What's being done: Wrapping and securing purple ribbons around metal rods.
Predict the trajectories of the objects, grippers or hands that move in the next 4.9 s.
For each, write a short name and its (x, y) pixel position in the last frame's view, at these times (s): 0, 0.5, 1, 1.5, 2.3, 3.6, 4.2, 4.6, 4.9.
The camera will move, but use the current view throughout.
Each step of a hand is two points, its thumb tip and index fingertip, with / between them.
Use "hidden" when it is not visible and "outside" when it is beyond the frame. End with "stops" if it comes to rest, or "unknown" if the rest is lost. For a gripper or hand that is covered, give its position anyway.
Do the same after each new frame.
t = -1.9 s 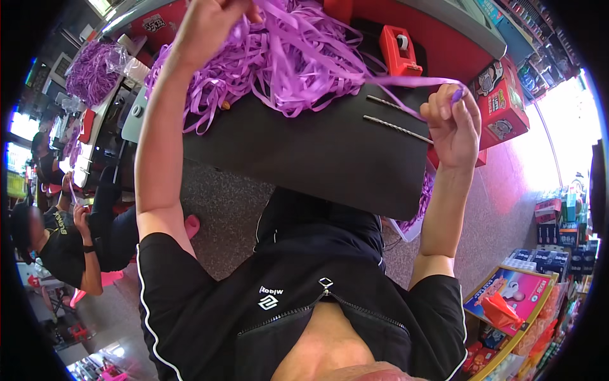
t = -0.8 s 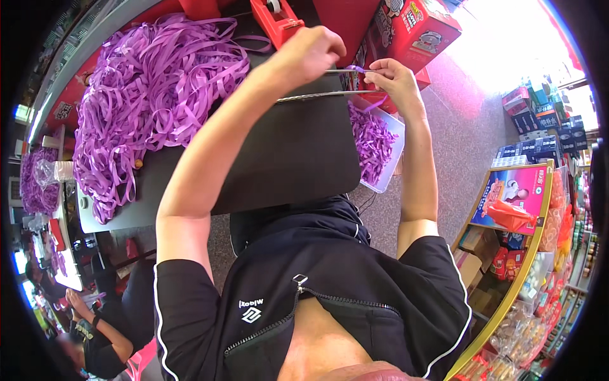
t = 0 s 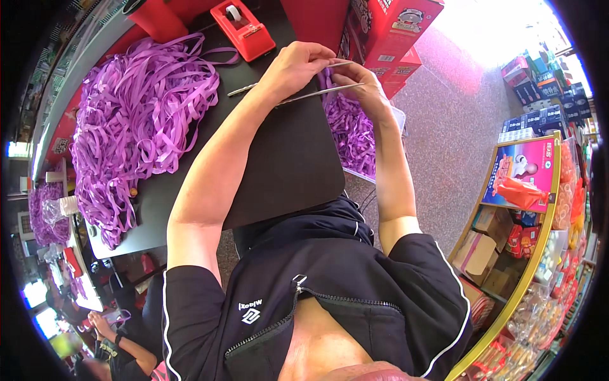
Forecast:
purple ribbon strip: (326, 75) (333, 72) (332, 74) (327, 75) (329, 77) (320, 89) (319, 100) (322, 101) (324, 105)
right hand: (338, 73)/(332, 65) (335, 69)/(333, 61) (348, 78)/(343, 68) (329, 82)/(326, 78) (329, 80)/(323, 72) (331, 112)/(329, 112) (319, 125)/(319, 125) (325, 133)/(327, 130) (330, 149)/(330, 143)

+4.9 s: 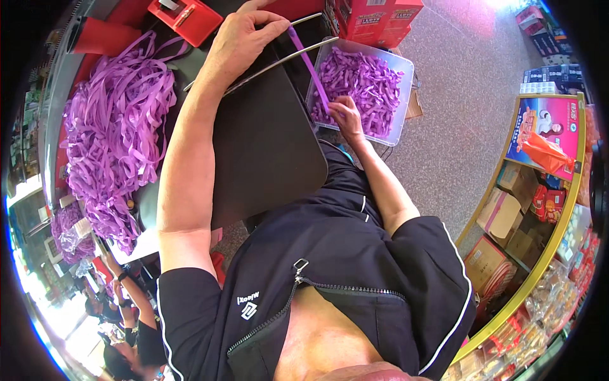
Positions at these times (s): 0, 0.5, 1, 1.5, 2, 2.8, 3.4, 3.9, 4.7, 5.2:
purple ribbon strip: (309, 66) (344, 96) (376, 102) (360, 119) (360, 117) outside outside (317, 30) (323, 39) (306, 39)
left hand: (288, 21)/(287, 23) (293, 17)/(295, 18) (303, 16)/(304, 16) (303, 18)/(305, 18) (302, 16)/(302, 16) (307, 18)/(304, 18) (293, 34)/(302, 23) (290, 36)/(294, 23) (288, 30)/(301, 20) (290, 33)/(299, 22)
right hand: (329, 111)/(329, 104) (388, 177)/(384, 175) (433, 274)/(422, 230) (406, 239)/(402, 226) (408, 233)/(398, 219) unknown

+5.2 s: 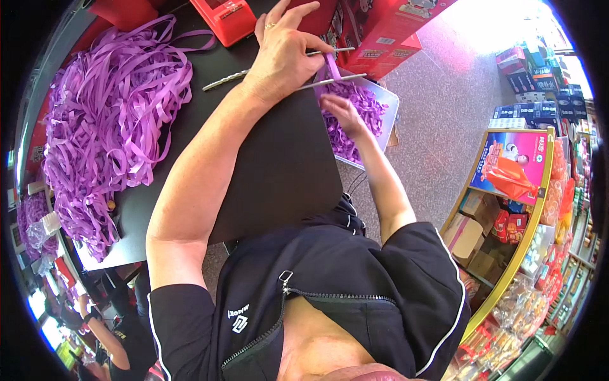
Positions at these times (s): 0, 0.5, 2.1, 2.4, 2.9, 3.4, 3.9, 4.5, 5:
purple ribbon strip: (332, 67) (329, 65) (346, 81) (350, 51) (333, 59) (333, 65) (332, 69) (333, 66) (337, 76)
left hand: (318, 58)/(329, 50) (319, 53)/(329, 45) (318, 49)/(327, 42) (321, 54)/(328, 45) (319, 52)/(323, 38) (318, 52)/(326, 44) (318, 55)/(323, 46) (315, 47)/(324, 31) (340, 51)/(362, 65)
right hand: (325, 101)/(318, 98) (336, 101)/(324, 99) (384, 116)/(387, 95) (375, 11)/(363, 2) (314, 10)/(308, 15) (320, 36)/(312, 43) (338, 103)/(336, 88) (350, 92)/(342, 84) (353, 79)/(344, 86)

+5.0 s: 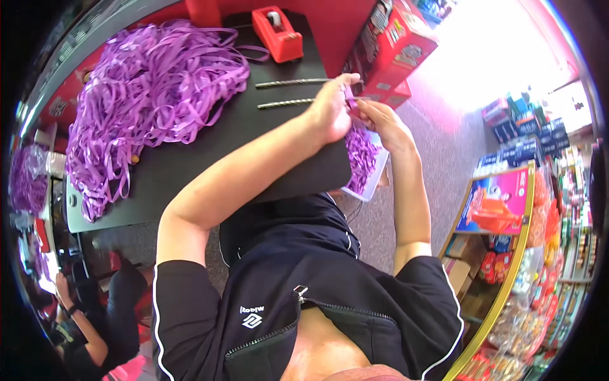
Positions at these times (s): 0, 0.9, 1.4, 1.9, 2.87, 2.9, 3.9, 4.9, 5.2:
piece of clear tape: hidden hidden (301, 34) (303, 35) (355, 64) (358, 67) hidden hidden hidden
left hand: (356, 78)/(368, 89) (346, 72)/(364, 70) (351, 70)/(369, 71) (355, 71)/(376, 76) (337, 77)/(351, 77) (337, 79)/(349, 77) (355, 99)/(354, 101) (335, 79)/(350, 82) (335, 80)/(352, 82)
right hand: (361, 103)/(353, 109) (292, 20)/(296, 28) (308, 30)/(312, 38) (307, 36)/(311, 44) (366, 63)/(352, 70) (368, 68)/(355, 73) (367, 88)/(356, 90) (352, 87)/(350, 92) (350, 90)/(351, 94)

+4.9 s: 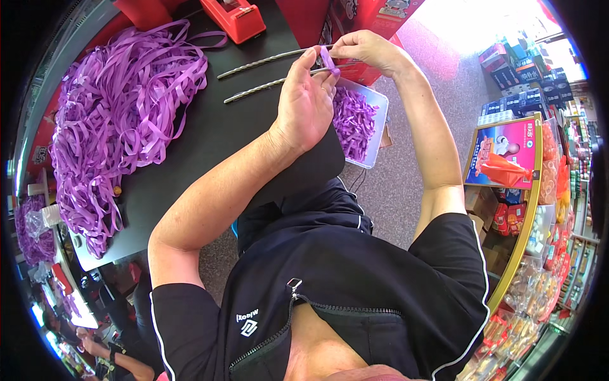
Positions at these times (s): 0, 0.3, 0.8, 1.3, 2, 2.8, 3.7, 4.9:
right hand: (332, 52)/(331, 57) (330, 56)/(333, 59) (324, 60)/(341, 61) (340, 59)/(327, 60) (338, 60)/(328, 61) (344, 48)/(334, 61) (317, 59)/(307, 63) (318, 59)/(313, 57)

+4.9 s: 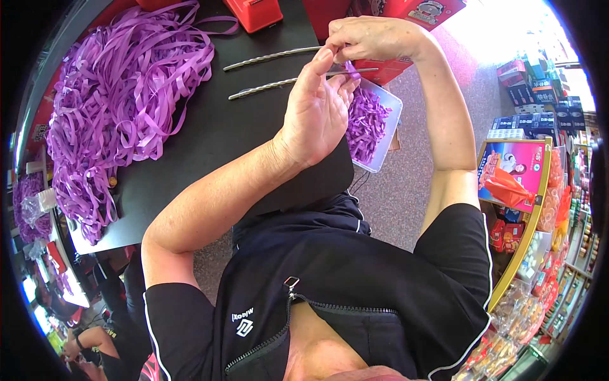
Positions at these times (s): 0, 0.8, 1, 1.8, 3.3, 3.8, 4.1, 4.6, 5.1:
left hand: (321, 52)/(345, 40) (317, 51)/(339, 44) (318, 52)/(341, 42) (314, 52)/(337, 43) (325, 53)/(341, 45) (344, 83)/(337, 70) (329, 85)/(327, 39) (334, 91)/(331, 42) unknown
right hand: (338, 59)/(331, 55) (341, 54)/(335, 52) (334, 61)/(332, 56) (338, 53)/(333, 53) (345, 58)/(348, 67) (363, 31)/(361, 31) (336, 43)/(329, 49) (354, 43)/(350, 53) (355, 69)/(352, 75)

